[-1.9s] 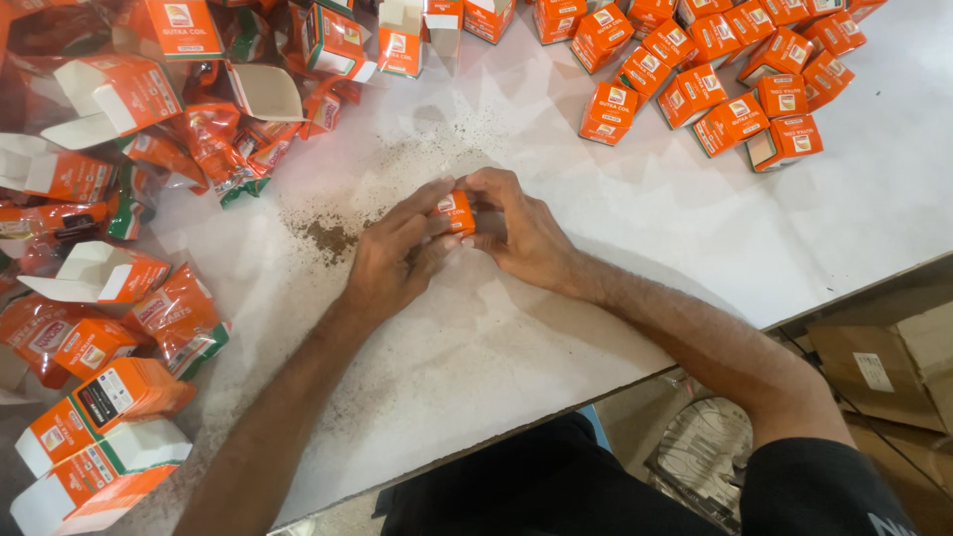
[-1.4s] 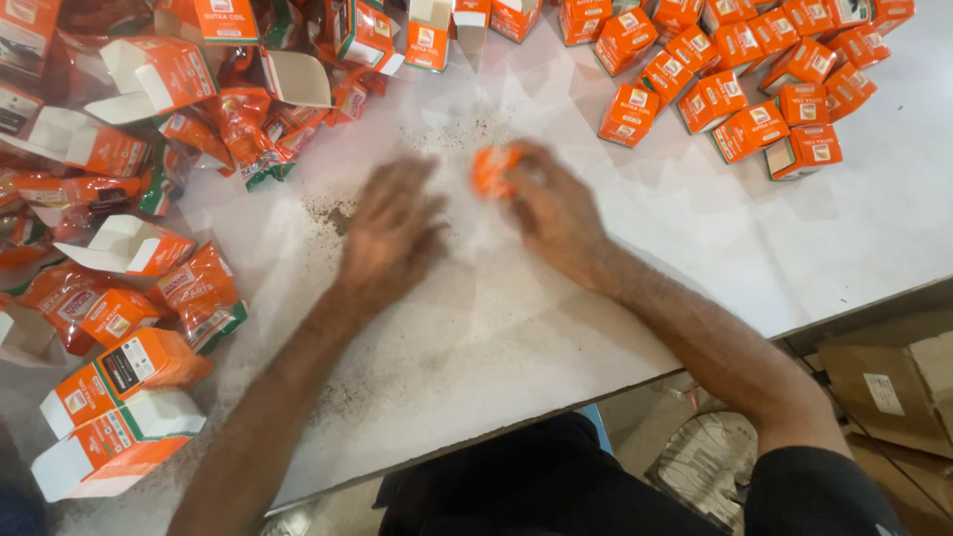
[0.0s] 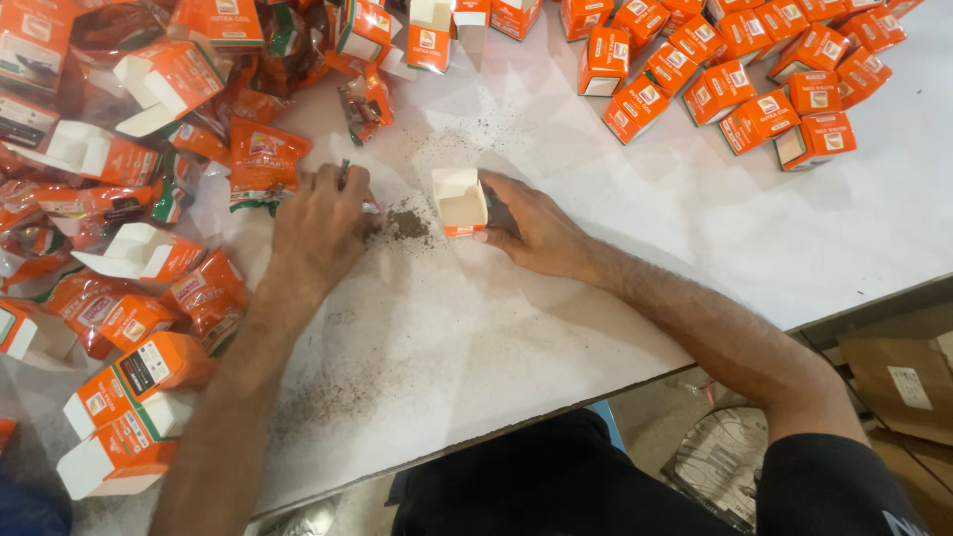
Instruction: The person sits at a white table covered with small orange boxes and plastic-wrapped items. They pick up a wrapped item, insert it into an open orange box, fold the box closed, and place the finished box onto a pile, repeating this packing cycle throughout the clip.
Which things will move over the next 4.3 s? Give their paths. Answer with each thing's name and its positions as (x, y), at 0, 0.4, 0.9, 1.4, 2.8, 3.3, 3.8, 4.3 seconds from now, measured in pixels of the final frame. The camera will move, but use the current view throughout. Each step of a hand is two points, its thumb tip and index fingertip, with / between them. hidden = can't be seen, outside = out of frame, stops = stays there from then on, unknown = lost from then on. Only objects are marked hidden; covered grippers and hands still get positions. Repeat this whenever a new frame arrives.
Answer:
small orange box: (462, 205) (459, 203) (464, 203) (447, 207) (452, 214) (572, 90) stops
small orange box: (429, 36) (429, 36) (429, 36) (429, 36) (429, 36) (494, 91) (468, 193) (466, 202)
orange plastic-wrapped item: (354, 197) (466, 212) (470, 215) (441, 212) hidden hidden hidden hidden
orange plastic-wrapped item: (366, 104) (366, 104) (366, 104) (366, 104) (366, 104) (366, 104) (400, 141) (468, 214)
left hand: (373, 221)/(360, 179) (452, 233)/(454, 204) (469, 214)/(461, 209) (447, 200)/(449, 185) (455, 252)/(455, 224) (496, 144)/(509, 94) (392, 185)/(406, 139) (464, 231)/(459, 195)
right hand: (477, 239)/(471, 172) (478, 249)/(466, 192) (476, 246)/(466, 187) (484, 242)/(460, 196) (482, 244)/(461, 221) (502, 181)/(540, 95) (475, 230)/(473, 170) (477, 245)/(471, 189)

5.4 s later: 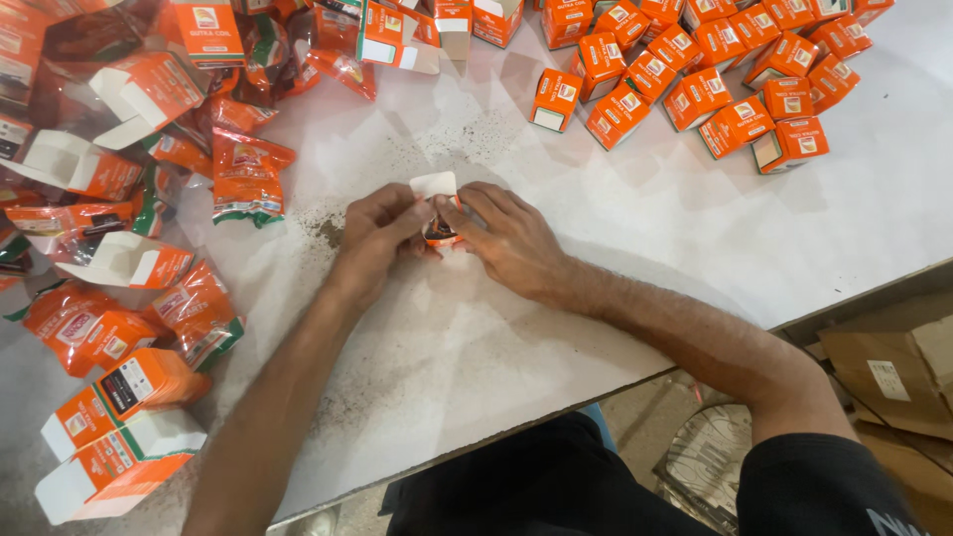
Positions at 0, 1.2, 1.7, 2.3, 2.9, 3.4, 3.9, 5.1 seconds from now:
small orange box: (439, 216) (453, 200) (605, 85) stops
small orange box: (453, 22) (453, 22) (453, 22) (433, 215) (427, 212) (436, 223) (432, 223) (448, 238)
orange plastic-wrapped item: (249, 176) (249, 176) (249, 176) (248, 168) (450, 238) (443, 233) (436, 236) hidden
left hand: (421, 206)/(430, 204) (439, 247)/(442, 219) (382, 48)/outside (271, 191)/(233, 155) (444, 253)/(442, 229) (435, 225)/(433, 219) (403, 206)/(432, 214) (450, 263)/(436, 254)
right hand: (462, 244)/(442, 201) (463, 221)/(445, 161) (521, 159)/(535, 94) (444, 251)/(434, 184) (460, 258)/(439, 205) (453, 265)/(454, 191) (479, 252)/(445, 210) (457, 259)/(449, 221)

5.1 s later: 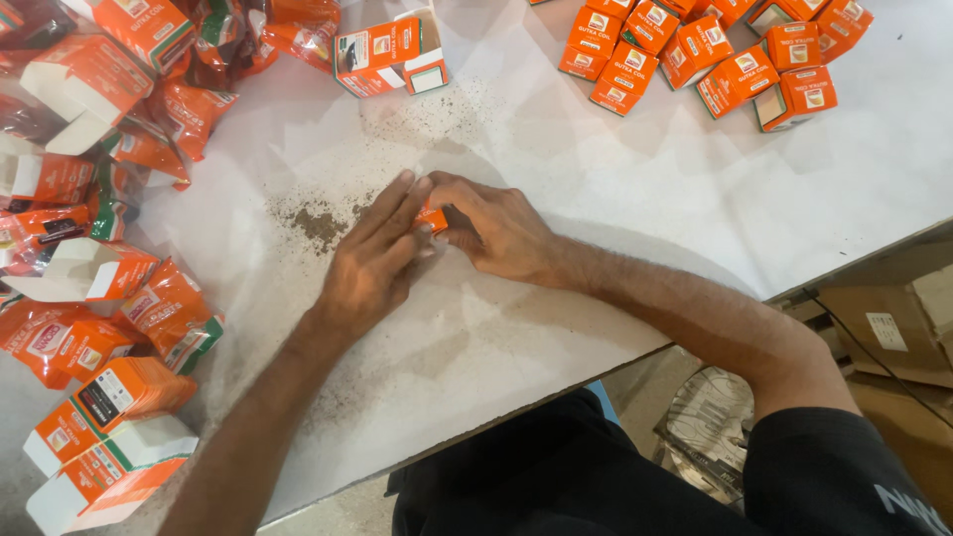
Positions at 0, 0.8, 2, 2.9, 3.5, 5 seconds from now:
small orange box: (430, 219) (656, 50) stops
small orange box: (387, 55) (486, 96) (437, 199) (415, 195) (424, 206) (605, 62)
small orange box: hidden hidden outside outside outside (495, 69)
orange plastic-wrapped item: (301, 30) (301, 30) (401, 219) (420, 199) hidden hidden
left hand: (436, 245)/(420, 236) (478, 144)/(476, 60) (416, 229)/(396, 223) (424, 190)/(404, 195) (406, 197)/(415, 172) (475, 106)/(488, 42)
right hand: (444, 239)/(432, 200) (487, 139)/(499, 47) (441, 241)/(440, 180) (444, 233)/(439, 168) (446, 234)/(428, 196) (482, 133)/(513, 47)

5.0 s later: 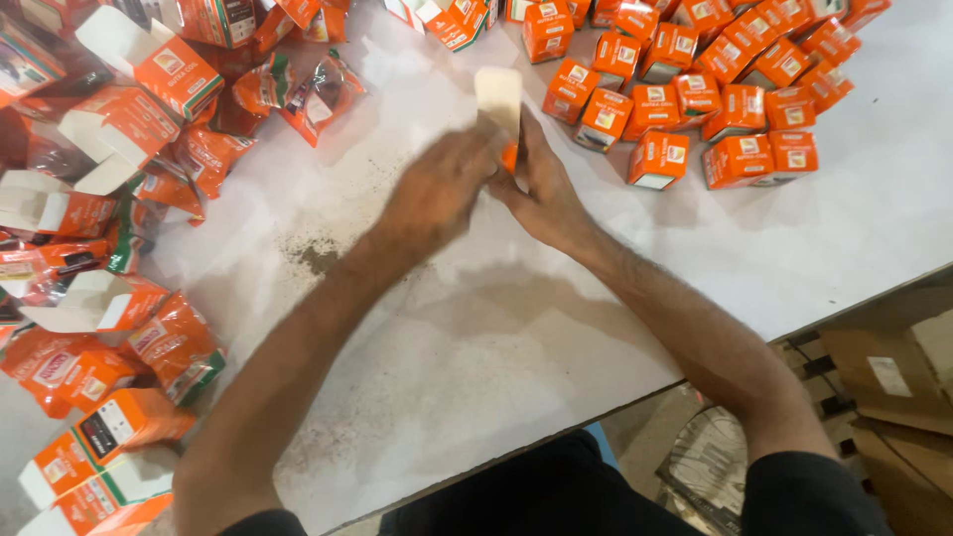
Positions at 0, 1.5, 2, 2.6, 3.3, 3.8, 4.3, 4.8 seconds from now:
small orange box: (500, 122) (422, 219) (421, 226) (415, 233) (423, 236) (430, 239) (449, 194) (523, 70)
small orange box: (174, 74) (174, 74) (174, 74) (174, 74) (174, 74) (174, 74) (174, 74) (430, 198)
orange plastic-wrapped item: (323, 97) (434, 230) (426, 233) (418, 244) hidden hidden hidden hidden
left hand: (480, 153)/(494, 98) (412, 224)/(396, 195) (421, 221)/(417, 200) (405, 220)/(419, 229) (429, 255)/(426, 235) (428, 252)/(419, 245) (390, 229)/(378, 192) (277, 162)/(232, 125)
right hand: (487, 177)/(518, 100) (438, 266)/(432, 204) (445, 280)/(445, 195) (457, 260)/(430, 217) (437, 258)/(449, 218) (435, 263)/(434, 220) (475, 217)/(450, 197) (450, 231)/(451, 174)

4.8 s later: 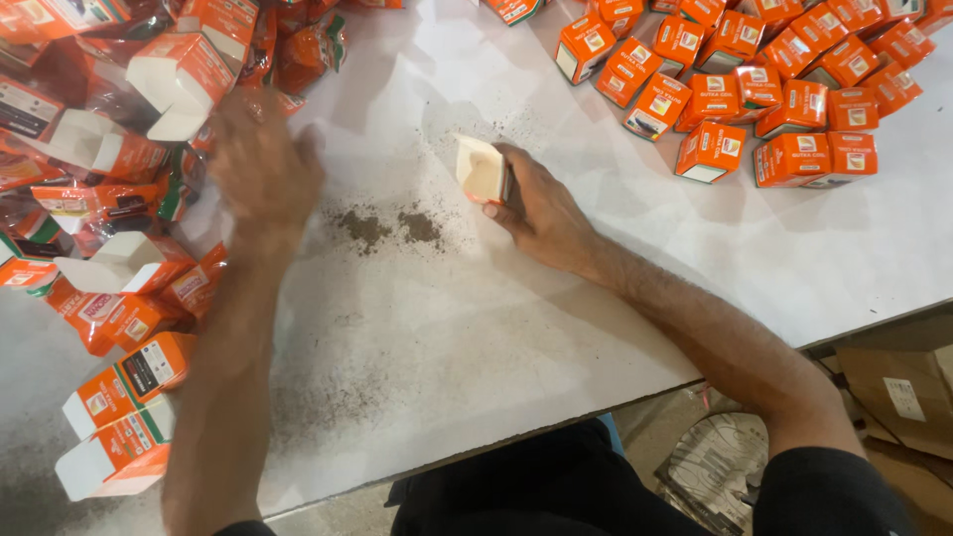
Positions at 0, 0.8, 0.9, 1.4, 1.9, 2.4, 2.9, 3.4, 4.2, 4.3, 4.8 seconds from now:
small orange box: (481, 171) (474, 199) (472, 201) (477, 215) (457, 210) (464, 211) (472, 208) (563, 83) (577, 85) stops
small orange box: hidden hidden hidden hidden (351, 145) (351, 145) (351, 145) (359, 141) (480, 192) (491, 189) (470, 203)
orange plastic-wrapped item: (256, 119) (476, 218) (474, 218) (471, 211) (454, 201) hidden hidden hidden hidden hidden hidden
orange plastic-wrapped item: (314, 48) (314, 48) (314, 48) (314, 48) (314, 48) (314, 48) (314, 48) (314, 48) (433, 119) (432, 152) (487, 217)
left hand: (321, 124)/(281, 82) (460, 219)/(457, 194) (465, 226)/(477, 192) (475, 203)/(471, 198) (452, 201)/(443, 197) (448, 196)/(449, 174) (468, 232)/(467, 212) (375, 166)/(335, 104) (424, 127)/(419, 80) (420, 169)/(416, 140) (469, 238)/(467, 203)
right hand: (486, 209)/(492, 152) (484, 237)/(478, 189) (486, 239)/(477, 189) (479, 242)/(475, 189) (478, 240)/(469, 190) (472, 236)/(478, 200) (474, 233)/(478, 192) (534, 163)/(540, 101) (492, 224)/(486, 170) (495, 225)/(498, 164) (476, 252)/(471, 197)

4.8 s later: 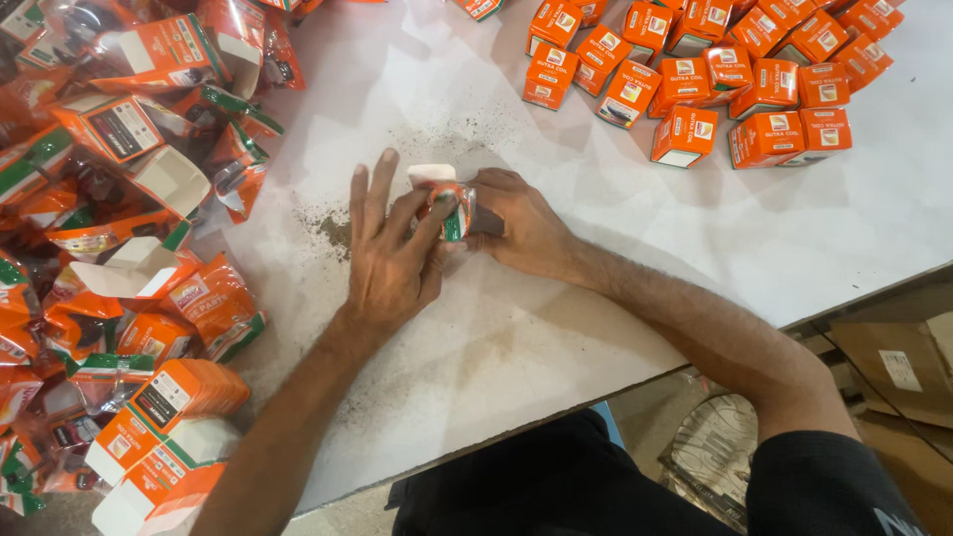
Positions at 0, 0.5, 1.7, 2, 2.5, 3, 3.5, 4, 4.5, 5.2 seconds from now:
small orange box: (447, 201) (440, 203) (449, 222) (451, 220) (533, 51) hidden hidden hidden hidden hidden
small orange box: hidden hidden hidden hidden outside outside (417, 119) (478, 152) (461, 166) (448, 169)
left hand: (452, 236)/(447, 201) (425, 207)/(387, 172) (451, 249)/(449, 215) (456, 248)/(447, 231) (406, 232)/(397, 208) (416, 326)/(416, 304) (114, 246)/outside unknown
right hand: (460, 250)/(451, 195) (457, 250)/(452, 188) (466, 241)/(466, 192) (457, 243)/(458, 189) (510, 70)/(533, 2) outside (418, 148)/(433, 82) (471, 176)/(486, 128) (477, 185)/(467, 138) (453, 189)/(451, 142)

